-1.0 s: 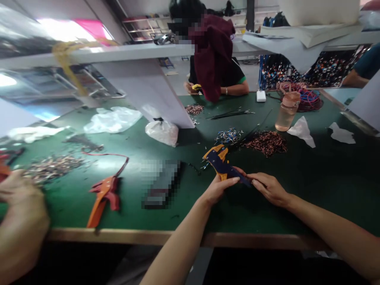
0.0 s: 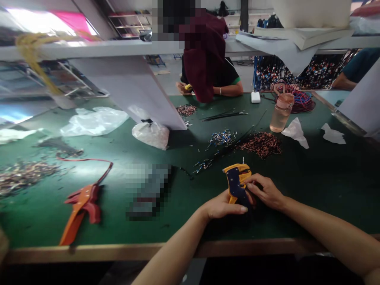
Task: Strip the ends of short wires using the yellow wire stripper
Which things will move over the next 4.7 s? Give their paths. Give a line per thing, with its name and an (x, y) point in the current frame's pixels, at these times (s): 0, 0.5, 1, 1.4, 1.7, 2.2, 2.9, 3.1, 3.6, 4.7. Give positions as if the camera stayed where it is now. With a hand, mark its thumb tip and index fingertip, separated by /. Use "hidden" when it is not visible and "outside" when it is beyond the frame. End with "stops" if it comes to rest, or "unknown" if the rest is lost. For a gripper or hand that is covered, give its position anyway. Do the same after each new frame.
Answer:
yellow and navy wire stripper: (237, 184) (236, 183) (219, 168) (217, 167) (216, 167) (211, 165) (212, 163) (216, 165) (226, 170) (230, 174)
short black wire with blue tip: hidden hidden (259, 163) (267, 199) (270, 208) (273, 201) (265, 193) (269, 196) (284, 167) (293, 178)
left hand: (247, 211)/(252, 205) (246, 214)/(251, 205) (235, 186)/(239, 176) (229, 189)/(239, 175) (228, 189)/(239, 174) (226, 184)/(235, 173) (226, 181)/(237, 167) (229, 182)/(239, 170) (235, 193)/(248, 177) (238, 198)/(247, 186)
right hand: (247, 185)/(243, 185) (250, 181)/(246, 181) (268, 160)/(260, 162) (253, 179)/(264, 195) (246, 195)/(263, 204) (249, 185)/(265, 195) (255, 181)/(245, 175) (254, 186)/(245, 175) (261, 165)/(257, 176) (256, 174)/(259, 182)

